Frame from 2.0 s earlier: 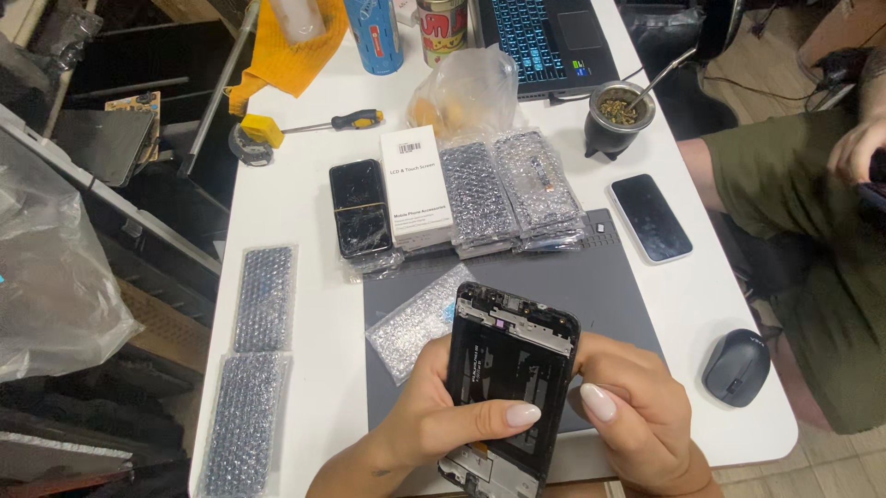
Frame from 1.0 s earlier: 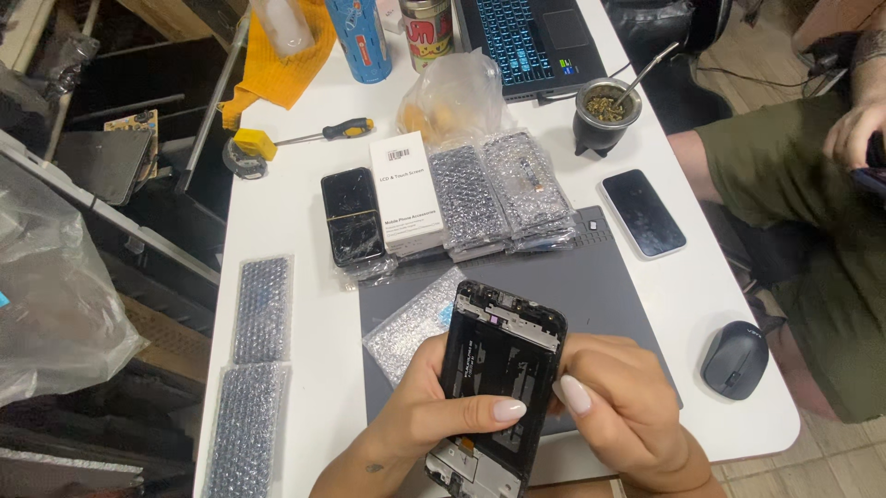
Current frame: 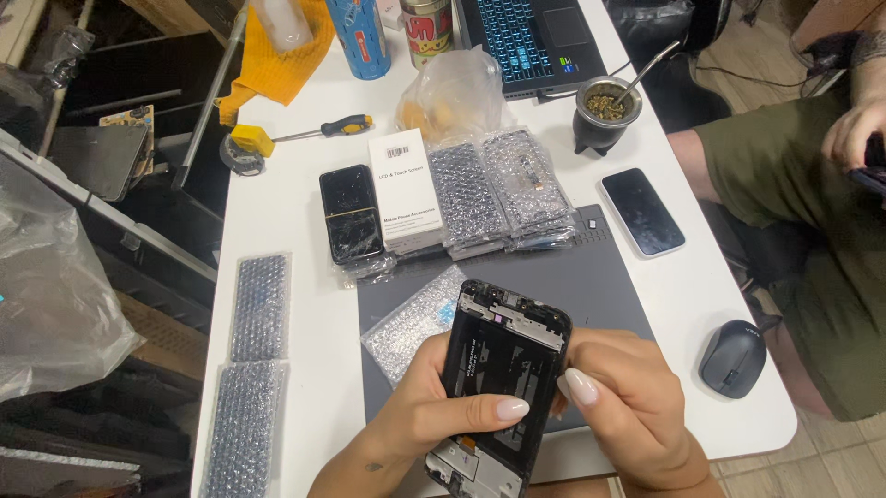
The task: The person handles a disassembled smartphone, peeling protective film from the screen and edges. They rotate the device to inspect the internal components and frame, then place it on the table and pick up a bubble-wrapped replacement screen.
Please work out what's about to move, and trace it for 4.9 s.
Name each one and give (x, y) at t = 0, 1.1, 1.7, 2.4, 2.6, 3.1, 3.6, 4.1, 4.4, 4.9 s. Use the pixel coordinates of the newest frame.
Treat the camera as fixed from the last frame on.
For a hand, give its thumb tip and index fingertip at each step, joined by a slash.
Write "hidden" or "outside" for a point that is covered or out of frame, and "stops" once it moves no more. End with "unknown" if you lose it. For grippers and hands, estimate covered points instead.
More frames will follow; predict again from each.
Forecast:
disassembled black smartphone frame: (501, 393) (491, 404) (493, 401) (504, 399) (504, 402) (507, 399) (508, 412) (512, 403) (482, 385) (492, 387)
small thin metal blade: hidden (634, 444) hidden hidden hidden (594, 350) (594, 359) (595, 368) (589, 367) (580, 365)
left hand: (520, 407)/(540, 379) (504, 438)/(545, 382) (509, 429)/(536, 399) (522, 422)/(542, 394) (525, 422)/(545, 388) (523, 424)/(549, 374) (524, 449)/(554, 401) (524, 436)/(552, 391) (500, 398)/(509, 368) (511, 396)/(528, 375)
right hand: (576, 376)/(572, 407) (659, 453)/(629, 440) (593, 381)/(576, 416) (591, 376)/(586, 414) (593, 374)/(592, 409) (612, 341)/(600, 383) (634, 391)/(614, 419) (608, 378)/(591, 411) (535, 428)/(550, 443) (573, 369)/(567, 402)

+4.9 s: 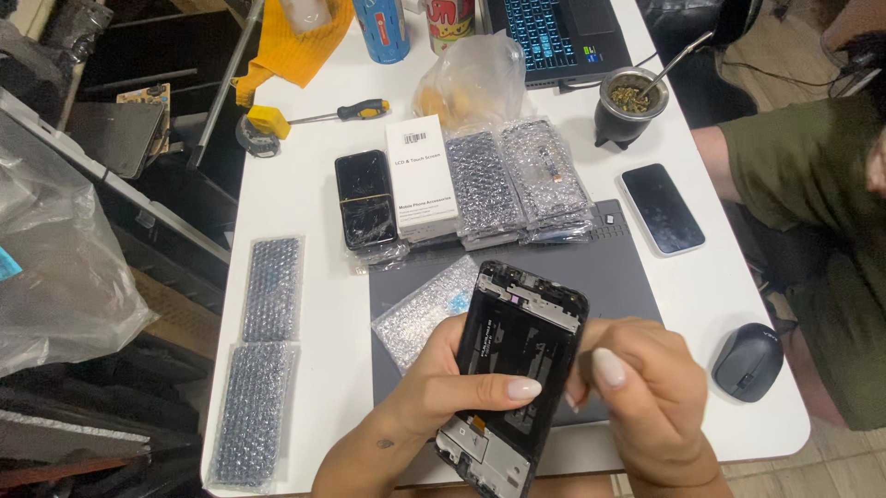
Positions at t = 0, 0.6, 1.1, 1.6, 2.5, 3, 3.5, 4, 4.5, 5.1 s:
disassembled black smartphone frame: (511, 376) (503, 373) (489, 362) (484, 350) (447, 315) stops
small thin metal blade: (603, 358) (591, 355) (550, 412) (547, 376) (531, 393) (523, 393) stops
left hand: (530, 386)/(547, 366) (518, 375)/(521, 355) (505, 358)/(510, 337) (498, 343)/(500, 326) (465, 301)/(456, 296) (460, 300)/(445, 301) stops
right hand: (597, 361)/(586, 394) (601, 346)/(604, 385) (537, 415)/(554, 437) (553, 363)/(562, 398) (512, 394)/(518, 435) (500, 396)/(507, 439) (502, 396)/(509, 437) (499, 401)/(507, 445) (499, 397)/(503, 436) (501, 398)/(504, 429)

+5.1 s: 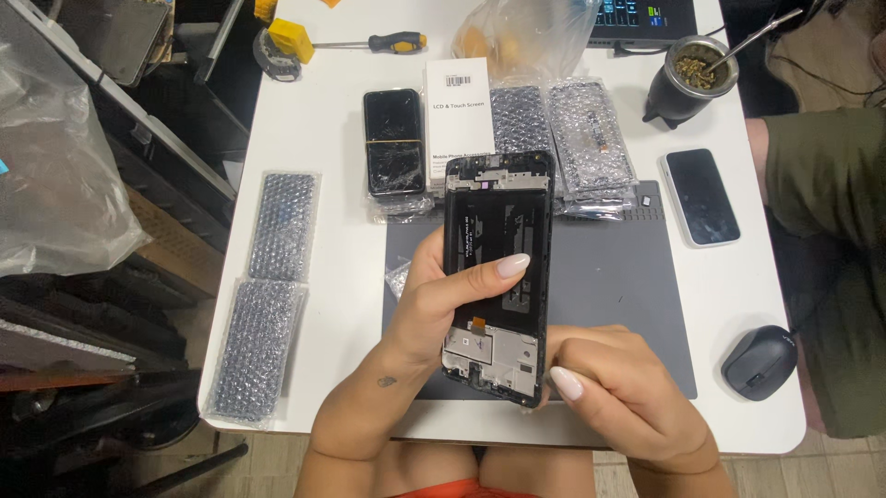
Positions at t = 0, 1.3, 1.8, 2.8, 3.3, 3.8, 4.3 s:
disassembled black smartphone frame: (498, 278) (461, 257) (452, 253) (450, 258) (432, 253) (483, 206) (483, 205)
left hand: (521, 262)/(505, 256) (487, 248)/(481, 228) (476, 246)/(470, 225) (472, 246)/(462, 227) (456, 245)/(446, 219) (548, 323)/(542, 239) (540, 308)/(515, 256)
right hand: (560, 372)/(550, 403) (560, 373)/(541, 403) (547, 368)/(549, 396) (557, 370)/(553, 398) (549, 351)/(547, 372) (585, 319)/(567, 351) (567, 335)/(575, 367)

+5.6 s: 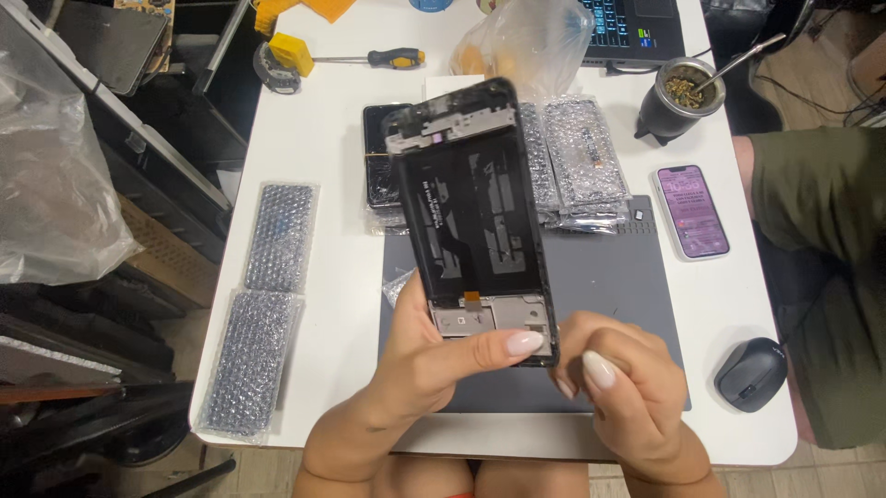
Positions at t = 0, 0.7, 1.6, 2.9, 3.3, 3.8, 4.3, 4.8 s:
disassembled black smartphone frame: (471, 228) (495, 237) (494, 246) (513, 251) (513, 252) (508, 248) (513, 254) (517, 256)
left hand: (533, 339)/(519, 292) (552, 341)/(535, 314) (555, 346)/(543, 339) (556, 336)/(535, 320) (554, 334)/(536, 328) (553, 328)/(537, 323) (553, 333)/(534, 326) (556, 334)/(540, 333)
right hand: (594, 359)/(589, 395) (596, 370)/(586, 396) (602, 374)/(581, 403) (595, 365)/(601, 406) (593, 371)/(586, 409) (590, 365)/(581, 407) (592, 378)/(584, 417) (594, 362)/(592, 403)

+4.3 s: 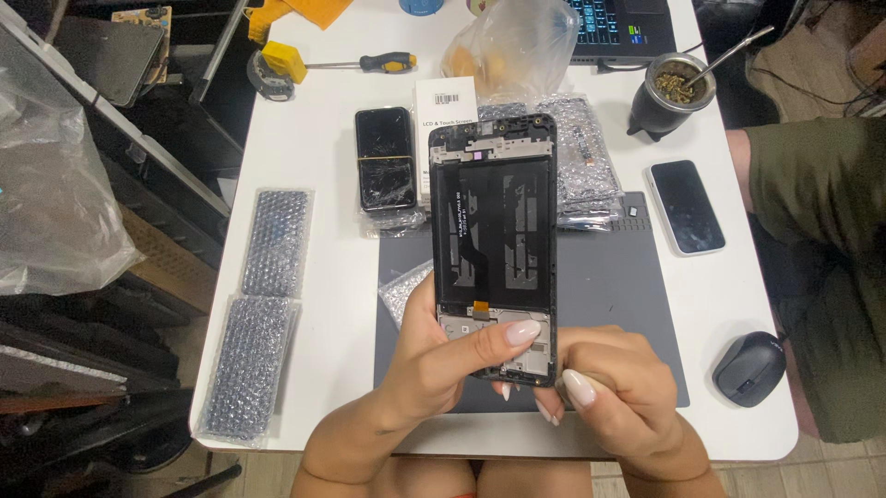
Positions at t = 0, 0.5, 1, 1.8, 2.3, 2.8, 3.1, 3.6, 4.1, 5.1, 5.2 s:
disassembled black smartphone frame: (494, 252) (498, 254) (478, 250) (492, 253) (486, 250) (476, 249) (487, 257) (477, 259) (494, 263) stops
small thin metal blade: hidden hidden hidden hidden hidden hidden (576, 376) (588, 359) (599, 344) (586, 367) (585, 369)
left hand: (534, 330)/(517, 324) (538, 330)/(524, 330) (530, 327)/(521, 325) (534, 328)/(518, 312) (534, 327)/(524, 326) (533, 326)/(527, 340) (538, 339)/(536, 358) (535, 337)/(530, 347) (545, 346)/(538, 334) (546, 346)/(539, 353) (545, 345)/(535, 349)
right hand: (573, 374)/(569, 413) (575, 358)/(576, 399) (573, 369)/(573, 405) (575, 359)/(580, 401) (579, 358)/(576, 400) (568, 361)/(558, 395) (589, 370)/(583, 410) (581, 372)/(570, 410) (602, 331)/(600, 382) (584, 370)/(584, 409) (581, 366)/(589, 406)

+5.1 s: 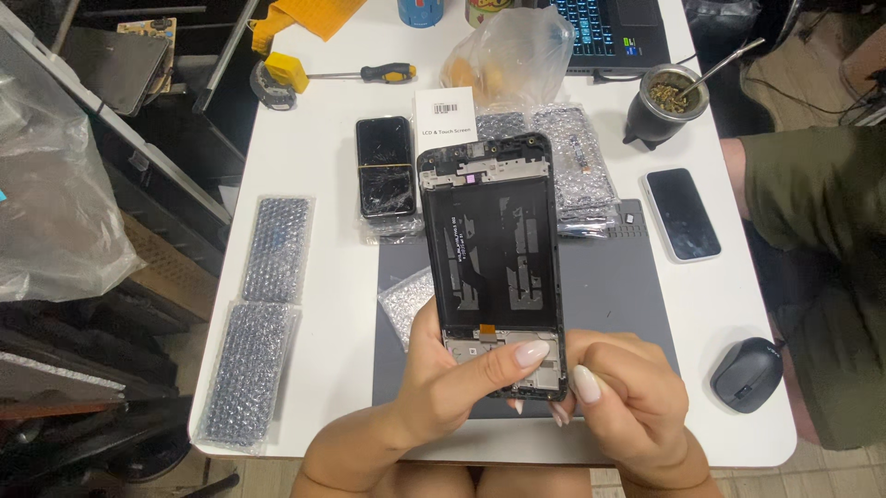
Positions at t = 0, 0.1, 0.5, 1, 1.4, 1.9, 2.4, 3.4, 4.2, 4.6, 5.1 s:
disassembled black smartphone frame: (493, 268) (490, 269) (479, 267) (482, 269) (477, 267) (472, 267) (470, 261) (476, 262) (519, 296) (526, 294) (478, 283)
small thin metal blade: (581, 370) (580, 372) (575, 381) (574, 378) (574, 375) (569, 389) hidden hidden (659, 425) (644, 426) (599, 394)
left hand: (541, 348)/(535, 356) (540, 347)/(531, 352) (536, 347)/(531, 362) (535, 348)/(526, 357) (531, 344)/(525, 341) (525, 344)/(519, 343) (528, 333)/(517, 330) (529, 333)/(524, 328) (552, 383)/(558, 349) (546, 361)/(555, 323) (524, 348)/(527, 338)
right hand: (579, 373)/(579, 411) (576, 369)/(585, 408) (587, 374)/(570, 411) (579, 374)/(584, 409) (586, 369)/(573, 403) (582, 383)/(575, 412) (584, 368)/(564, 394) (618, 376)/(597, 408) (674, 418)/(672, 450) (673, 416)/(635, 428) (611, 403)/(570, 414)

